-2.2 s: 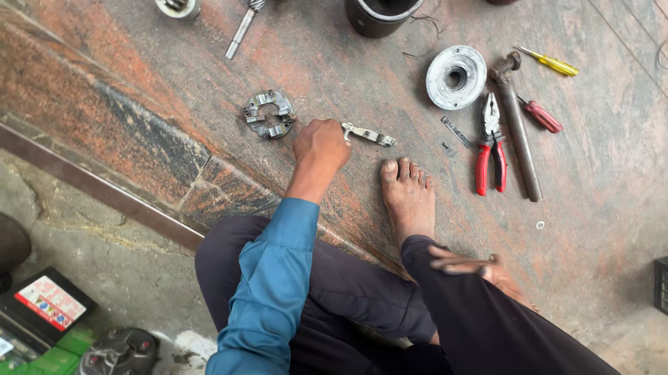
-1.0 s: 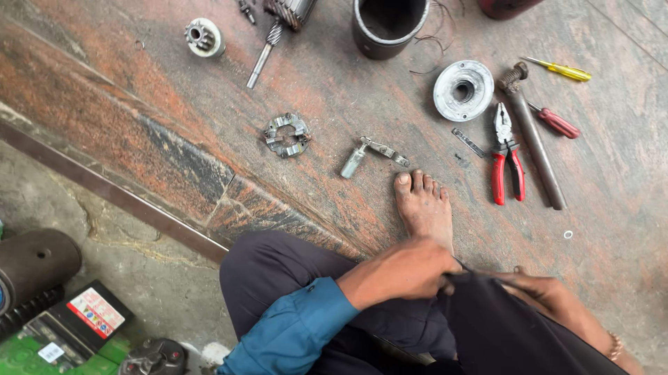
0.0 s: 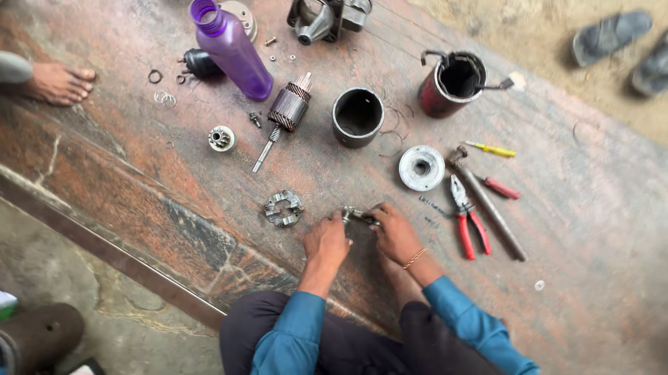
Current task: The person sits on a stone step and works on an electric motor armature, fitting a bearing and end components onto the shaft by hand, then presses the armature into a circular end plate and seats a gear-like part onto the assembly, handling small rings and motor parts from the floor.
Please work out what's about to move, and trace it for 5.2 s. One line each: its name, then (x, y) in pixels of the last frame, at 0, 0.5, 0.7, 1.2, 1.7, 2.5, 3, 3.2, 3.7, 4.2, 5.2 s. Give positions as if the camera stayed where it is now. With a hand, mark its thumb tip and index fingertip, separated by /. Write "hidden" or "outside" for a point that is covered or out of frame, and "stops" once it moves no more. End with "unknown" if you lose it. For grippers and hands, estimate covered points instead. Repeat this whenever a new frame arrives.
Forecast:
motor armature with shaft: (288, 108) (288, 108) (288, 108) (288, 114) (300, 118) (340, 228) (354, 227) stops
metal fork lever with plunger: (353, 214) (323, 231) (304, 240) (345, 252) stops
short hacksaw blade piece: (433, 206) (433, 206) (433, 206) (433, 206) (433, 206) (433, 206) (433, 206) (433, 206) (422, 211) (421, 211) (456, 218)
left hand: (351, 239)/(337, 218) (300, 212)/(281, 199) (256, 185)/(231, 170) (275, 175)/(262, 158) (313, 179)/(292, 171) (335, 272)/(315, 268) (347, 243)/(327, 211) (349, 244)/(328, 213) (350, 244)/(328, 213) (354, 245)/(330, 212) (348, 227)/(326, 205)
right hand: (376, 227)/(371, 213) (347, 242)/(345, 230) (340, 264)/(329, 248) (374, 239)/(366, 235) (370, 242)/(363, 238) (373, 238)/(366, 232) (369, 241)/(370, 218) (375, 239)/(375, 220) (428, 218)/(438, 211) (422, 219)/(435, 211) (460, 215)/(470, 212)

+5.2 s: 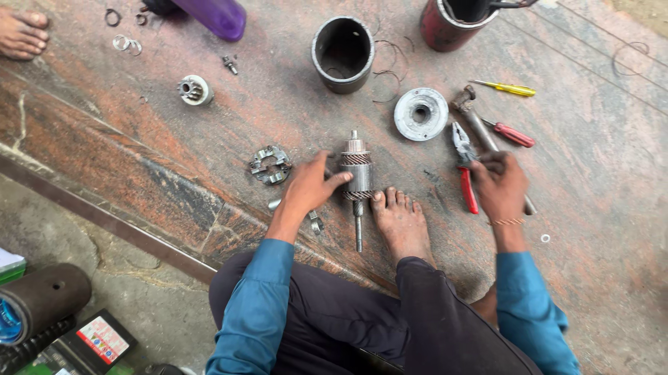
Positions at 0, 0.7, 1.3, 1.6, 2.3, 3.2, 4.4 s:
short hacksaw blade piece: (468, 164) (448, 132) (462, 139) (459, 142) (452, 173) (426, 206) (452, 194)
left hand: (350, 176)/(327, 153) (429, 144)/(442, 76) (421, 145)/(429, 78) (420, 143)/(427, 81) (386, 201)/(365, 163) (362, 196)/(350, 179) (360, 196)/(350, 180)
right hand: (475, 160)/(487, 156) (451, 130)/(454, 126) (469, 145)/(470, 140) (461, 147)/(465, 141) (463, 180)/(467, 174) (427, 206)/(431, 199) (458, 191)/(458, 185)

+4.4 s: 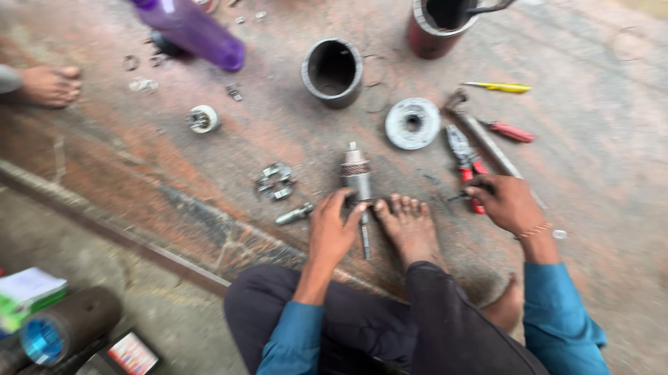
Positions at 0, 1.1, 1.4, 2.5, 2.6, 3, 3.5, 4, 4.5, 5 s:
short hacksaw blade piece: (458, 197) hidden hidden (384, 190) (380, 185) (381, 187) (378, 186) (378, 203) stops
left hand: (363, 205)/(352, 191) (366, 204)/(355, 190) (366, 205)/(355, 191) (363, 209)/(345, 176) (364, 210)/(345, 175) (366, 209)/(350, 174) (367, 209)/(351, 173) (365, 207)/(347, 171) (377, 201)/(352, 164) (373, 205)/(355, 165)
right hand: (465, 193)/(465, 187) (433, 214)/(436, 213) (444, 217)/(447, 209) (396, 194)/(396, 184) (388, 191)/(388, 181) (391, 197)/(392, 188) (379, 202)/(392, 194) (380, 209)/(389, 200) (382, 203)/(395, 200) (378, 204)/(390, 198)

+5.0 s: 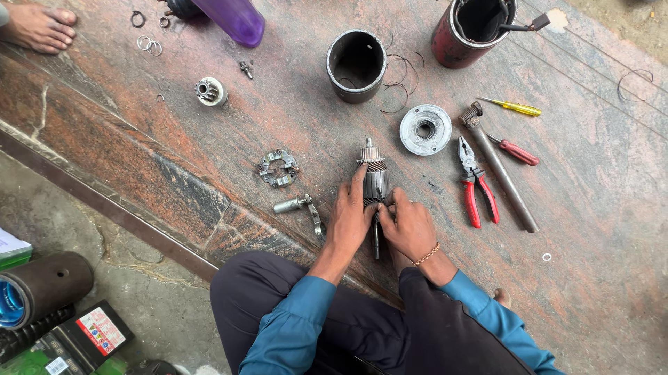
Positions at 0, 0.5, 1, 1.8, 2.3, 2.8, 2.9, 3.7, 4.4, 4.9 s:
motor armature with shaft: (374, 183) (373, 181) (371, 179) (371, 176) (370, 176) (370, 176) (372, 176) (371, 172) (362, 159) (364, 158)
short hacksaw blade piece: (381, 201) (376, 190) (375, 198) (374, 192) (371, 173) (373, 177) (376, 172) (381, 180) (385, 186) (388, 191)
left hand: (374, 208)/(362, 164) (371, 205)/(360, 167) (370, 202)/(357, 164) (372, 199)/(359, 162) (370, 197)/(358, 162) (373, 198)/(359, 162) (374, 200)/(359, 162) (377, 195)/(358, 159) (374, 179)/(350, 141) (376, 178)/(351, 140)
right hand: (379, 207)/(392, 203) (377, 200)/(390, 196) (375, 203)/(387, 184) (376, 199)/(387, 194) (374, 186)/(384, 179) (372, 183)/(385, 184) (374, 181)/(387, 182) (388, 184)/(393, 186) (387, 190)/(389, 197) (392, 196)/(392, 201)

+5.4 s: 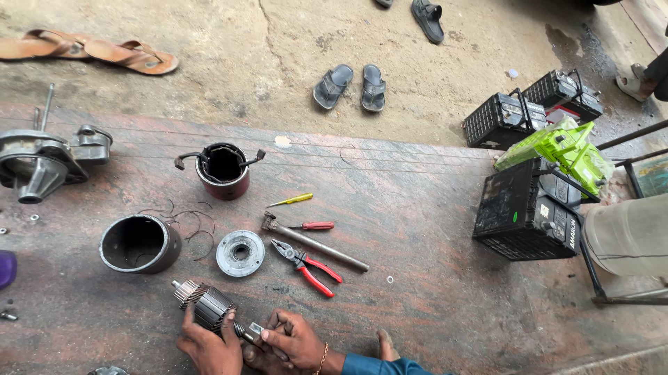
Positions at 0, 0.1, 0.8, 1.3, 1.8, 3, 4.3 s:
motor armature with shaft: (210, 308) (212, 308) (219, 299) (228, 295) stops
short hacksaw blade piece: (257, 329) (255, 331) (264, 317) (259, 289) (255, 289) (243, 304) (233, 296)
left hand: (235, 317)/(185, 308) (234, 313)/(184, 308) (245, 301)/(197, 297) (253, 305)/(208, 290) (252, 312)/(213, 288) (247, 319)/(210, 300) (243, 317)/(209, 298)
right hand: (264, 332)/(271, 334) (261, 334)/(268, 336) (268, 319)/(270, 322) (265, 295)/(269, 295) (260, 290)/(267, 291) (249, 309)/(255, 304) (238, 303)/(246, 297)

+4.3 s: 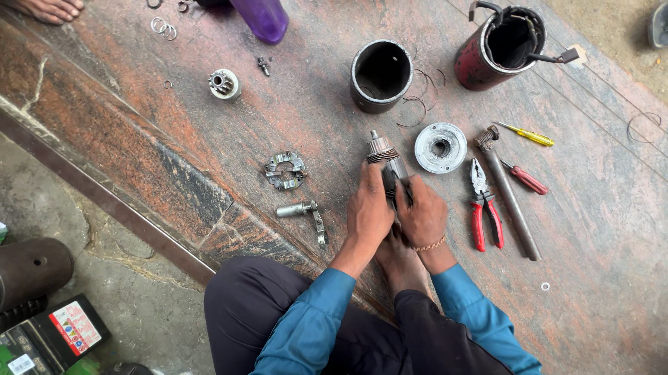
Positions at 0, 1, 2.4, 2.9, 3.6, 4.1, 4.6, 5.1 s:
short hacksaw blade piece: (397, 175) (399, 183) (398, 189) (399, 190) (398, 187) (398, 184) (397, 179) (396, 177)
right hand: (397, 184)/(405, 185) (399, 191)/(409, 192) (398, 191)/(408, 189) (401, 199)/(409, 201) (398, 191)/(409, 193) (398, 191)/(408, 193) (401, 186)/(411, 195) (397, 184)/(408, 189)

